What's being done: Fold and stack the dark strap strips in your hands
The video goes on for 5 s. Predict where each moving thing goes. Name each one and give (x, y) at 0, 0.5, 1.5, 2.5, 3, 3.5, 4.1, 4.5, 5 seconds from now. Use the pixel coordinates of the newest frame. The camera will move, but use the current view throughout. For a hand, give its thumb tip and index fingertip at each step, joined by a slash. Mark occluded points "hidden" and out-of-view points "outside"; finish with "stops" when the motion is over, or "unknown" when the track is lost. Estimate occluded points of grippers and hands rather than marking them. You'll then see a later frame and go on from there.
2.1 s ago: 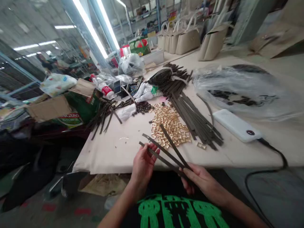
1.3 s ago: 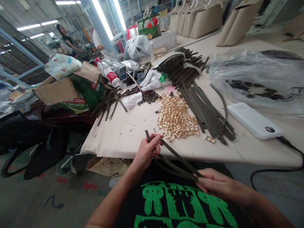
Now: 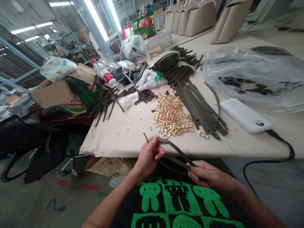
three dark strap strips: (181, 160) (183, 153) (182, 159) (170, 163) (190, 178) (172, 144) (184, 152) (181, 153) (178, 154)
left hand: (158, 135)/(159, 140) (157, 138)/(163, 141) (146, 133)/(154, 134) (162, 160)/(172, 161) (202, 192)/(195, 174) unknown
right hand: (189, 167)/(196, 180) (190, 156)/(195, 169) (184, 156)/(188, 169) (169, 155)/(165, 167) unknown

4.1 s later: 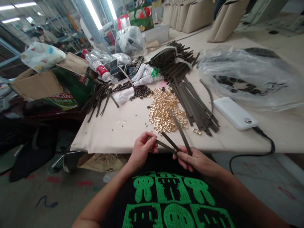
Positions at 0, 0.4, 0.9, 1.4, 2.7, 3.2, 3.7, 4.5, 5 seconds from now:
three dark strap strips: (178, 148) (175, 149) (172, 150) (173, 152) (175, 151) (178, 149) (175, 152) (174, 158) (175, 158)
left hand: (155, 137)/(155, 137) (158, 141)/(156, 142) (159, 142)/(161, 144) (159, 143)/(162, 145) (164, 149)/(161, 145) (168, 152)/(166, 153) (161, 150)/(161, 155) (160, 143)/(160, 147) (161, 145)/(158, 151)
right hand: (175, 152)/(174, 159) (172, 152)/(166, 153) (170, 155)/(162, 152) (171, 160)/(160, 153) (168, 155)/(162, 151) (172, 157)/(161, 153) (170, 157)/(162, 155) (169, 160)/(160, 157) (171, 159)/(161, 155)

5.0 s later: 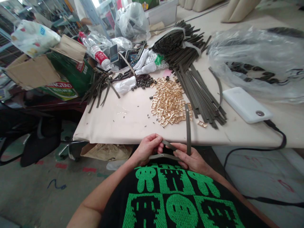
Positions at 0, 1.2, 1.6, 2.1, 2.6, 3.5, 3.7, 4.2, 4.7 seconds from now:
three dark strap strips: (178, 149) (183, 148) (187, 148) (271, 103) (234, 90) (227, 88) (227, 90) (226, 100) (223, 100)
left hand: (164, 136)/(161, 143) (171, 144)/(168, 146) (169, 142)/(165, 149) (155, 130)/(156, 133) (156, 129)/(156, 132) (156, 131)/(156, 135) stops
right hand: (174, 151)/(164, 147) (176, 150)/(165, 144) (177, 150)/(165, 148) (237, 102)/(224, 96) (218, 74)/(221, 70) (213, 74)/(214, 75) (221, 76)/(220, 80) (216, 84)/(217, 84) (207, 85)/(211, 85)

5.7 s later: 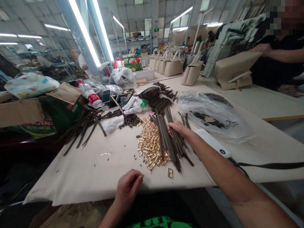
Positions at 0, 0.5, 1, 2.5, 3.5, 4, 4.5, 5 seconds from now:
handful of dark strap strips: (173, 133) (152, 149) (141, 156) (173, 186) (174, 187) (171, 190) (165, 194) (167, 196)
left hand: (141, 178)/(142, 182) (144, 175)/(146, 163) (149, 162)/(150, 167) (153, 183)/(157, 191) (155, 182)/(152, 185) (156, 186)/(154, 190) (154, 192)/(154, 191) (154, 192)/(153, 196)
right hand: (165, 124)/(166, 127) (160, 155)/(162, 156) (175, 158)/(173, 149) (172, 193)/(169, 202) (170, 199)/(172, 206) (169, 203)/(159, 197) (163, 211)/(162, 215) (165, 205)/(173, 218)

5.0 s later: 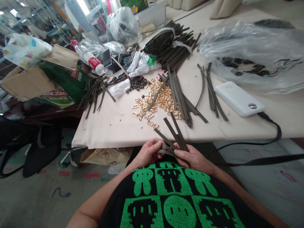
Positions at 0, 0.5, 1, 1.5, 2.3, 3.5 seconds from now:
handful of dark strap strips: (175, 145) (175, 146) (173, 151) (173, 151) (172, 154) (168, 159)
right hand: (173, 150)/(179, 160) (172, 153)/(172, 158) (171, 158)/(170, 162) (172, 159)/(166, 162) (173, 163)/(162, 157) (171, 168)/(173, 171)

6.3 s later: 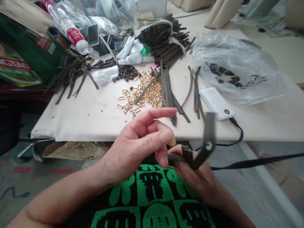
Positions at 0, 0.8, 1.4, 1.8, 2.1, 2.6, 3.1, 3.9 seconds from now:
handful of dark strap strips: (187, 156) (156, 150) (153, 151) (151, 149) (153, 148) (152, 151) (151, 153) (150, 154)
left hand: (161, 157)/(166, 137) (156, 142)/(157, 138) (148, 138)/(145, 138) (140, 132)/(136, 131) (141, 137)/(141, 130) (142, 135)/(139, 145) (140, 134)/(139, 141) (143, 132)/(139, 138)
right hand: (171, 154)/(166, 162) (153, 155)/(155, 164) (151, 158)/(162, 170) (153, 150)/(158, 166) (155, 145)/(163, 167) (154, 148)/(153, 164) (151, 151)/(152, 162) (149, 157)/(147, 164)

